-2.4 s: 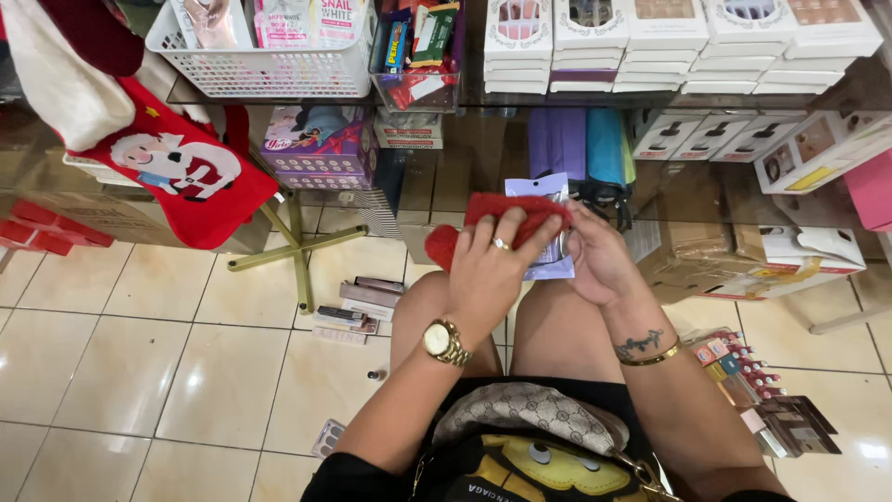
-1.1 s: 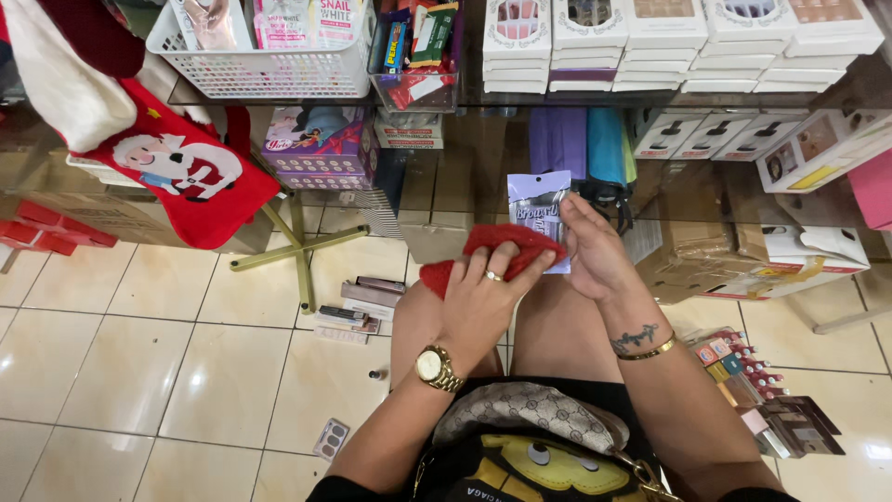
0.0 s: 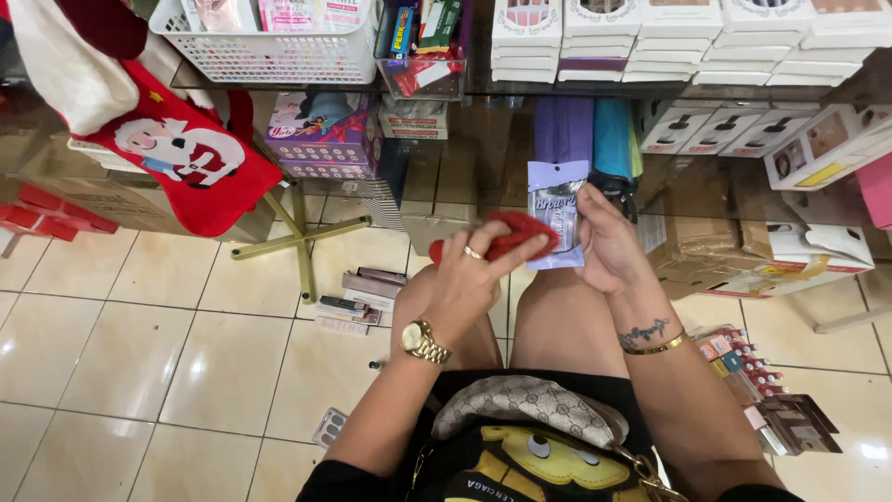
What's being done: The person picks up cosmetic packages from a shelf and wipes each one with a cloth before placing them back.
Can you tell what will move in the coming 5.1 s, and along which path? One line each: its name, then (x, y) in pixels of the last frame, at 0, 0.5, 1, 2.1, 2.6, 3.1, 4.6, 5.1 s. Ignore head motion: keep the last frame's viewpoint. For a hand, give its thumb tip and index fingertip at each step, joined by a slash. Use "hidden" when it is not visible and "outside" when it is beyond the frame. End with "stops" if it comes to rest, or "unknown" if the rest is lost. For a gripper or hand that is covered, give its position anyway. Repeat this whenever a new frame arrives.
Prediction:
red cloth: (502, 237) (498, 234) (525, 306) (475, 213) (484, 228) (467, 206) (492, 253) (463, 235)
lavender cosmetic packet: (557, 213) (567, 206) (535, 219) (533, 220) (526, 218) (538, 220) (547, 205) (549, 211)
left hand: (497, 257)/(541, 243) (495, 259)/(541, 242) (519, 278)/(523, 228) (510, 217)/(538, 188) (518, 236)/(545, 213) (485, 206)/(520, 180) (526, 273)/(558, 253) (465, 258)/(493, 220)
right hand: (578, 194)/(563, 185) (593, 189)/(581, 177) (555, 195)/(558, 185) (565, 205)/(541, 191) (592, 192)/(526, 194) (567, 204)/(549, 187) (559, 194)/(547, 179) (578, 190)/(546, 183)

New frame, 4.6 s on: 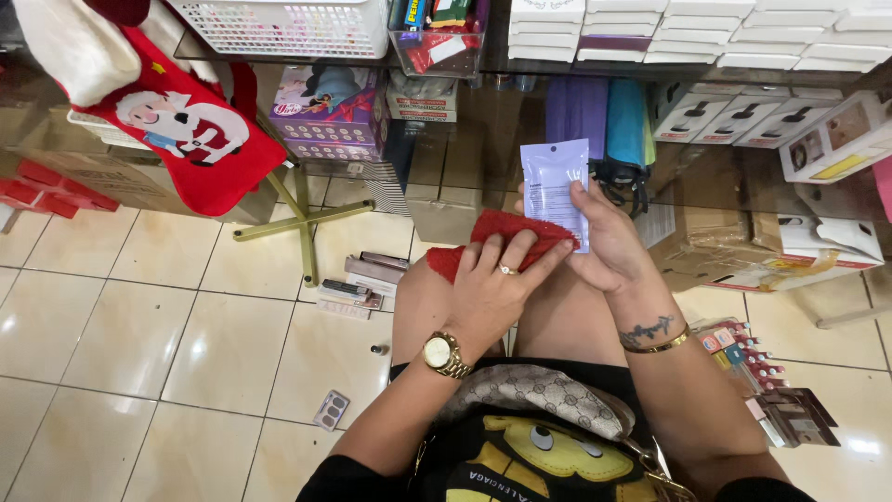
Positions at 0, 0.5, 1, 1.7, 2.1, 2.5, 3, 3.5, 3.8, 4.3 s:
red cloth: (499, 241) (469, 222) (508, 204) (499, 186) (489, 195) (510, 230) (517, 219) (490, 244) (478, 239) (482, 225)
lavender cosmetic packet: (556, 194) (558, 200) (550, 215) (551, 224) (558, 213) (558, 203) (555, 200) (574, 196) (558, 212) (535, 224)
left hand: (532, 263)/(566, 244) (470, 246)/(501, 208) (540, 212)/(568, 182) (531, 199)/(562, 170) (517, 209)/(544, 177) (542, 249)/(571, 226) (553, 246)/(582, 222) (497, 267)/(533, 237) (466, 251)/(499, 210) (508, 238)/(541, 218)
right hand: (568, 183)/(556, 167) (588, 179)/(555, 172) (599, 176)/(536, 176) (576, 187)/(530, 195) (591, 179)/(541, 185) (594, 179)/(541, 184) (600, 172)/(539, 184) (595, 181)/(555, 176) (546, 208)/(555, 184) (560, 160)/(540, 198)

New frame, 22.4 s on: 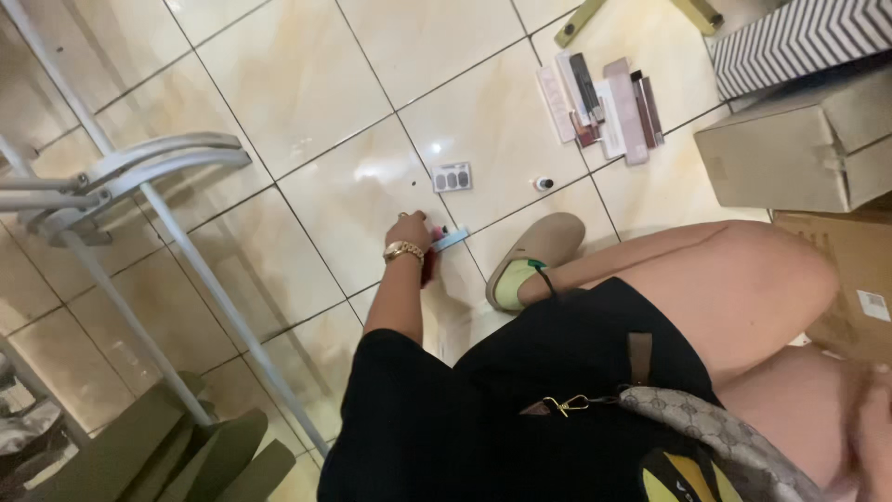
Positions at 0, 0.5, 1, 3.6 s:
red cloth: (426, 265) (389, 265) (397, 273) outside
small pink cosmetic tube: (436, 233) (438, 220) (443, 229) outside
left hand: (437, 228)/(424, 217) (419, 235)/(426, 225) (434, 238)/(431, 239) outside

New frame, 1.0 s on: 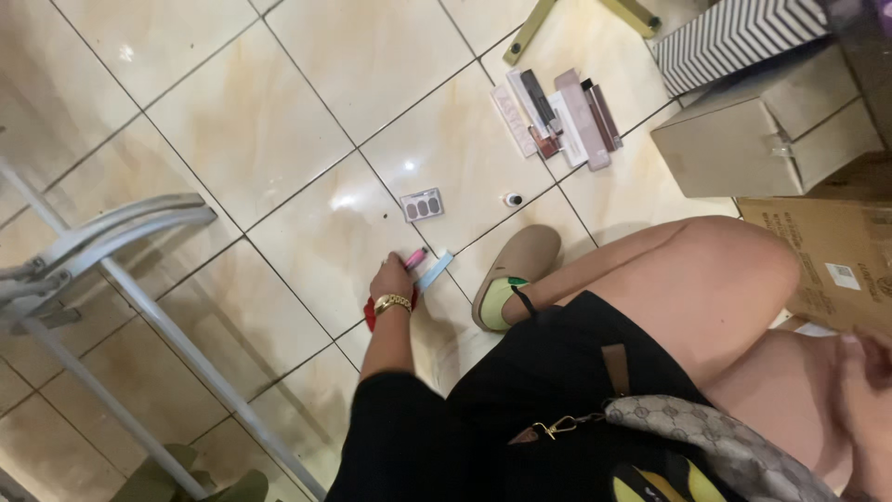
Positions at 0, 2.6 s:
red cloth: (374, 310) outside
small pink cosmetic tube: (414, 259) outside
left hand: (406, 270)/(403, 271) outside
right hand: (855, 338)/(859, 326) outside

